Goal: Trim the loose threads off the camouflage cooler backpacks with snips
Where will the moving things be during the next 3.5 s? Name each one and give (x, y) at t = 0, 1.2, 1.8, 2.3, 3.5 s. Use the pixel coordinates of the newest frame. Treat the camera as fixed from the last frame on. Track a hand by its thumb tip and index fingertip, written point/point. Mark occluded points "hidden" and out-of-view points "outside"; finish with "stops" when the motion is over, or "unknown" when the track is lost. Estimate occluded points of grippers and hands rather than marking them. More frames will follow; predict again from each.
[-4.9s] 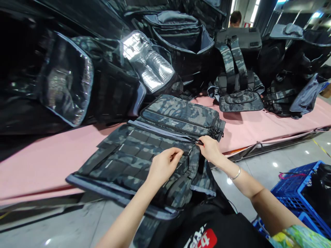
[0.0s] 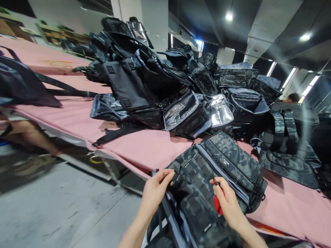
camouflage cooler backpack: (212, 189) (215, 198) (216, 196) stops
red-handled thread snips: (217, 195) (194, 196) (194, 195) (191, 195) (190, 196)
left hand: (174, 173)/(174, 175) (172, 194)/(169, 198) (174, 193)/(171, 197) (176, 194)/(173, 199) (177, 193)/(174, 197)
right hand: (215, 188)/(211, 185) (195, 201)/(191, 193) (196, 200)/(193, 193) (193, 201)/(189, 195) (195, 202)/(190, 195)

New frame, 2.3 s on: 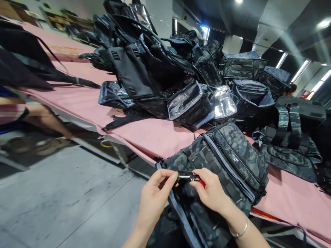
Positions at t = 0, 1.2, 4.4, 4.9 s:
camouflage cooler backpack: (215, 179) (217, 178) (214, 163) (209, 149)
red-handled thread snips: (192, 177) (191, 178) (265, 186) (259, 209)
right hand: (193, 182)/(190, 177) (195, 183)/(191, 177) (263, 178)/(264, 175) (258, 199)/(258, 197)

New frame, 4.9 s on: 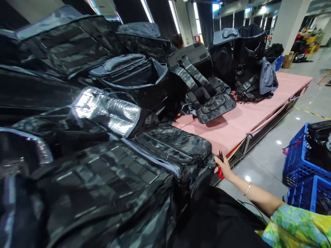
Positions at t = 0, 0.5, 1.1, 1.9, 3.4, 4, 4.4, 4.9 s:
camouflage cooler backpack: (134, 186) (120, 192) (111, 207) (88, 228) (112, 209) (112, 208) (109, 207) (104, 215)
red-handled thread snips: (221, 163) (198, 186) (197, 196) (183, 190) (187, 172) (184, 176) (194, 158) (194, 178)
right hand: (215, 159)/(216, 157) (192, 191)/(193, 189) (191, 199)/(191, 201) (174, 202)/(177, 192) (188, 172)/(185, 172) (184, 177)/(183, 176) (186, 161)/(188, 156) (184, 182)/(186, 173)

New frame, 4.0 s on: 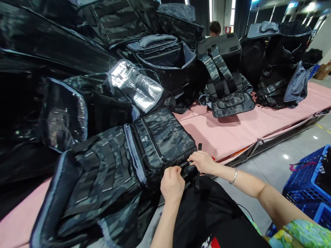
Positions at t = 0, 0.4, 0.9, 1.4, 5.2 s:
camouflage cooler backpack: (127, 172) (126, 171) (120, 176) (121, 176) (111, 204)
red-handled thread snips: (190, 163) (203, 149) (199, 168) (201, 166) (180, 128)
left hand: (179, 170)/(180, 169) (186, 175)/(189, 177) (183, 160)/(182, 162) (171, 169)/(172, 172) outside
right hand: (190, 164)/(190, 163) (196, 150)/(198, 145) (190, 169)/(193, 161) (193, 165)/(194, 161) (173, 131)/(170, 128)

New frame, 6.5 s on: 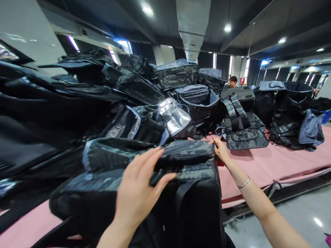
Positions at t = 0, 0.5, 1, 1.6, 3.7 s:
camouflage cooler backpack: (153, 196) (146, 199) (142, 196) (142, 196) (184, 191)
red-handled thread snips: (216, 149) (222, 160) (217, 167) (218, 166) (236, 159)
left hand: (168, 174)/(161, 158) (183, 155)/(180, 158) (186, 155)/(183, 159) (186, 157)/(183, 161) outside
right hand: (210, 146)/(209, 145) (221, 164)/(219, 157) (212, 171)/(213, 169) (210, 167)/(212, 167) (230, 156)/(232, 158)

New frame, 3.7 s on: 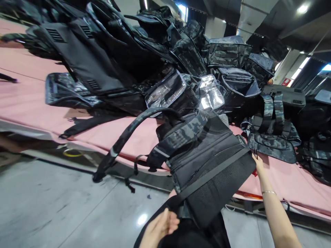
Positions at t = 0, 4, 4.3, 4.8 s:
camouflage cooler backpack: (202, 162) (302, 217) (295, 200) (269, 165)
left hand: (170, 213)/(173, 221) (245, 199)/(261, 199) (275, 212)/(276, 201) (251, 117)/(246, 120)

